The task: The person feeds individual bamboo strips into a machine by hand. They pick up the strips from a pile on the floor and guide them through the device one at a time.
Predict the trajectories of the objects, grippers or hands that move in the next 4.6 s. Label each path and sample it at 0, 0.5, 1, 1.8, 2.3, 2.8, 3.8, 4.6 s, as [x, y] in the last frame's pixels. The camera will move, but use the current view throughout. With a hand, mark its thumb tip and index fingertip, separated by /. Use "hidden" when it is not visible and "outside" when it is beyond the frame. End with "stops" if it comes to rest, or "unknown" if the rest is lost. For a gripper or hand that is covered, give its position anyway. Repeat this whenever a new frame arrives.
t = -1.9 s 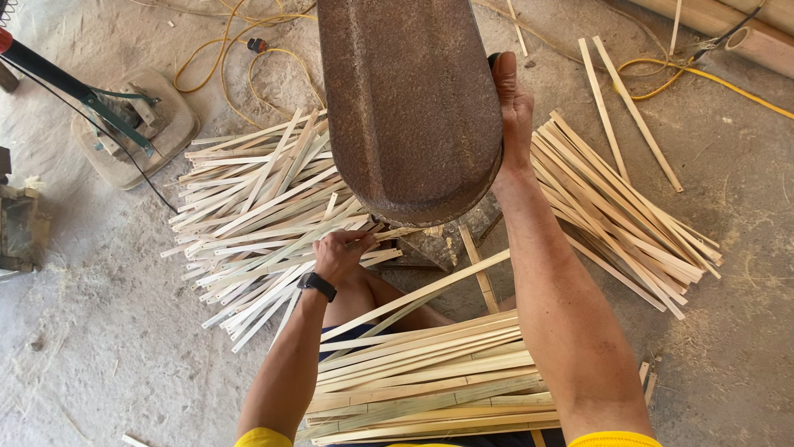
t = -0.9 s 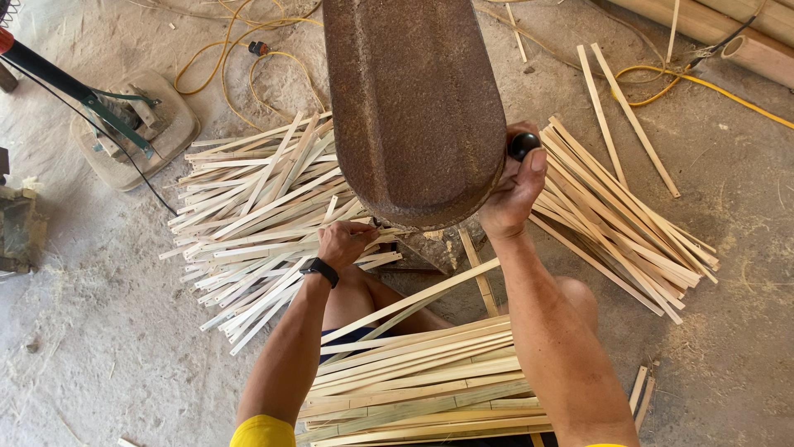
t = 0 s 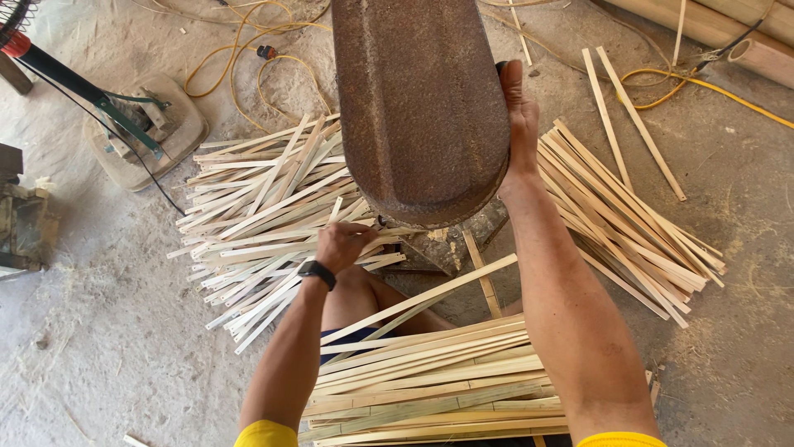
black-knobbed drill press lever: [501, 70] [499, 69] [502, 69] [520, 128] [524, 156] [526, 172] [507, 70] [505, 71]
cream bamboo strip: [419, 299] [403, 296] [316, 256] [314, 247] [322, 242] [317, 246] hidden hidden
greenish bamboo strip: [408, 314] [408, 314] [408, 314] [408, 314] [408, 314] [408, 314] [414, 305] [319, 263]
left hand: [371, 232]/[368, 230] [445, 284]/[444, 279] [378, 242]/[375, 234] [382, 238]/[381, 230] [384, 235]/[377, 230] [383, 236]/[379, 231] [457, 285]/[461, 273] [392, 236]/[389, 235]
right hand: [516, 72]/[475, 107] [513, 77]/[467, 106] [512, 82]/[465, 105] [532, 138]/[497, 135] [536, 167]/[497, 156] [538, 182]/[501, 166] [515, 82]/[471, 89] [513, 82]/[469, 95]

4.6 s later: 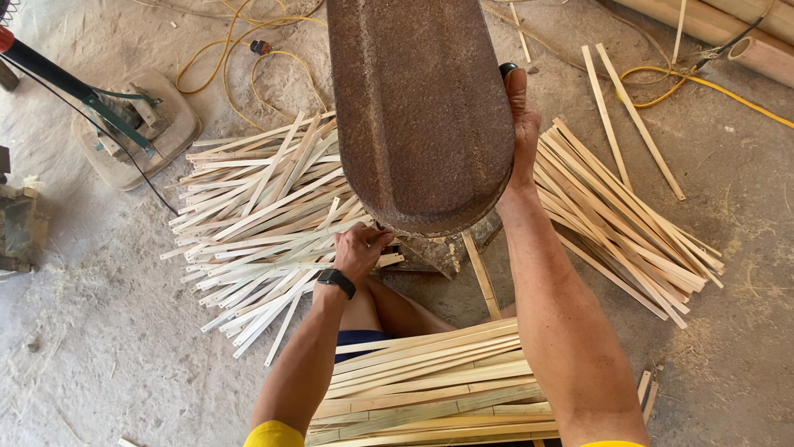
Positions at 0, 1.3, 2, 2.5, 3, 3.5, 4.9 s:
black-knobbed drill press lever: [507, 72] [531, 166] [520, 110] [498, 67] [502, 65] [501, 66] [508, 66]
bunch of bamboo strips: [422, 344] [422, 344] [422, 344] [422, 344] [404, 319] [413, 308] [413, 308]
pale bamboo strip: hidden hidden hidden hidden hidden [387, 290] [320, 254]
left hand: [391, 236]/[387, 235] [391, 236]/[387, 233] [390, 237]/[386, 234] [376, 240]/[370, 225] [448, 313]/[451, 306] [416, 270]/[417, 266] [387, 231]/[382, 233]
right hand: [516, 84]/[471, 97] [541, 180]/[509, 162] [527, 113]/[503, 111] [508, 63]/[483, 64] [512, 62]/[487, 63] [512, 63]/[485, 65] [520, 67]/[492, 64]

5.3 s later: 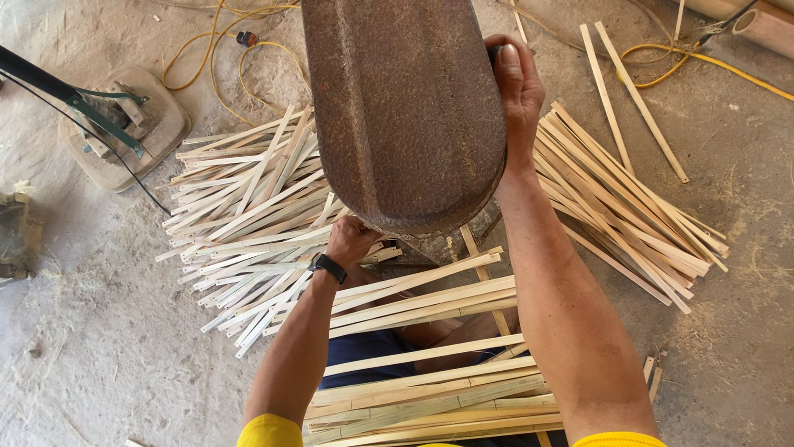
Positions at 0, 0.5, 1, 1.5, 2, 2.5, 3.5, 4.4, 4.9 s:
black-knobbed drill press lever: [494, 55] [525, 109] [524, 145] [520, 141] [490, 51] [490, 48] [505, 75] [525, 174] [488, 51]
pale bamboo strip: [404, 282] [404, 282] [404, 282] [404, 282] [404, 282] [350, 277] [311, 253] [311, 252] [294, 236]
left hand: [382, 229]/[377, 229] [382, 224]/[379, 224] [385, 225]/[378, 226] [384, 225]/[374, 228] [360, 217]/[345, 202] [406, 252]/[411, 250] [385, 228]/[381, 223] [388, 229]/[381, 228] [369, 221]/[361, 223]
right hand: [507, 56]/[478, 53] [539, 115]/[508, 108] [545, 138]/[509, 134] [525, 138]/[502, 130] [506, 43]/[471, 80] [506, 43]/[465, 78] [528, 83]/[482, 107] [545, 169]/[512, 171] [503, 48]/[462, 90]

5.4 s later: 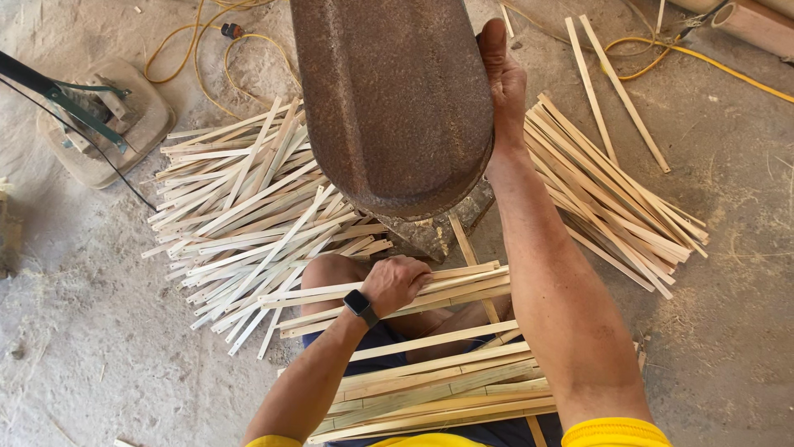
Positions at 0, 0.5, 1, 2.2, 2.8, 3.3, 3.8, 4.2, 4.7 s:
black-knobbed drill press lever: [480, 42] [484, 44] [484, 45] [516, 154] [481, 40] [479, 40] [476, 40] [480, 41] [510, 113]
whitish bamboo strip: [378, 284] [302, 242] [302, 237] [300, 241] [297, 240] [274, 226] stops
pale bamboo strip: hidden [384, 288] [384, 288] [384, 288] [384, 288] [383, 286] [316, 252] [298, 245] [298, 245]
left hand: [431, 276]/[426, 274] [376, 229]/[374, 226] [375, 222]/[368, 224] [381, 223]/[367, 229] [380, 222]/[374, 223] [417, 274]/[415, 260] [376, 243]/[374, 235] [369, 224]/[364, 223] [371, 225]/[367, 225]
right hand: [496, 40]/[451, 67] [498, 41]/[453, 70] [499, 46]/[454, 75] [533, 153]/[501, 158] [475, 44]/[454, 83] [490, 35]/[448, 65] [484, 42]/[445, 64] [490, 41]/[451, 63] [526, 115]/[484, 119]

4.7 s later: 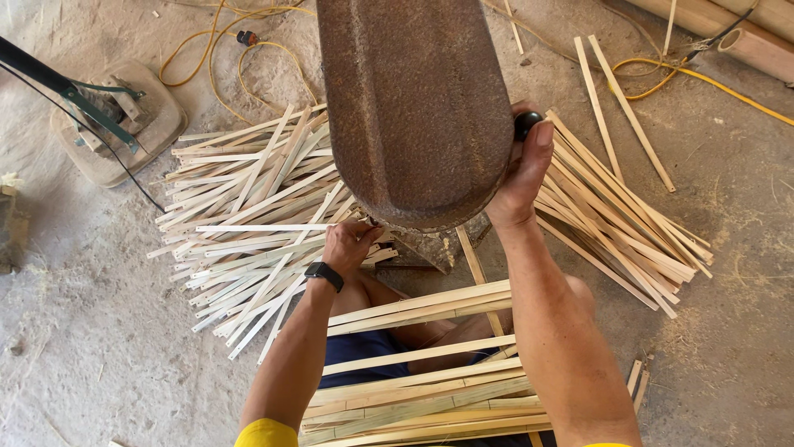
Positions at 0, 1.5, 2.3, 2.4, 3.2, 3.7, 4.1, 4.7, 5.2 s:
black-knobbed drill press lever: [528, 125] [502, 60] [500, 59] [501, 61] [503, 60] [530, 120] [526, 143] [529, 162] [494, 56]
pale bamboo strip: [402, 304] [402, 304] [379, 292] [381, 291] [295, 246] [300, 246] [304, 244] [308, 243] [288, 225]
left hand: [381, 229]/[375, 229] [391, 222]/[378, 227] [420, 277]/[422, 268] [419, 278]/[419, 268] [376, 233]/[372, 229] [378, 235]/[375, 229] [388, 228]/[377, 230] [390, 227]/[377, 229] [355, 219]/[346, 207]
right hand: [545, 128]/[502, 131] [523, 50]/[486, 98] [518, 58]/[466, 94] [520, 61]/[467, 93] [521, 64]/[469, 98] [551, 129]/[505, 143] [547, 145]/[505, 144] [545, 165]/[505, 156] [511, 57]/[465, 94]

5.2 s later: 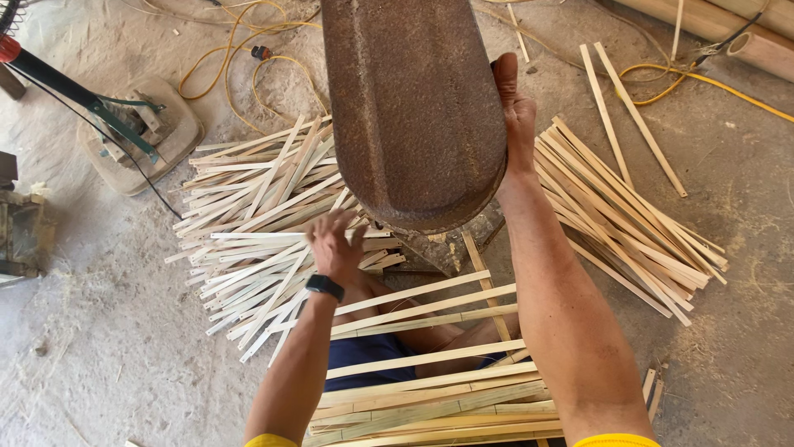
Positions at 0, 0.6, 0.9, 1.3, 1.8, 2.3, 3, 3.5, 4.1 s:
black-knobbed drill press lever: [494, 68] [499, 69] [496, 71] [517, 101] [526, 152] [527, 175] [500, 71] stops
pale bamboo strip: [387, 298] [334, 264] [315, 256] [316, 255] [316, 255] [316, 255] [296, 259] stops
tan bamboo strip: [411, 312] [411, 312] [411, 312] [411, 312] [411, 312] [411, 312] [411, 312] [365, 263] [300, 254]
left hand: [361, 226]/[352, 214] [395, 254]/[397, 245] [390, 238]/[387, 235] [392, 238]/[390, 234] [392, 238]/[391, 233] [392, 238]/[392, 234] [384, 245]/[394, 240] [407, 259]/[413, 251] [372, 236]/[370, 231]
right hand: [510, 69]/[466, 104] [511, 74]/[466, 96] [510, 75]/[466, 94] [527, 115]/[485, 136] [544, 159]/[503, 148] [540, 184]/[507, 164] [512, 77]/[464, 110] [511, 81]/[466, 97] [510, 79]/[468, 96]

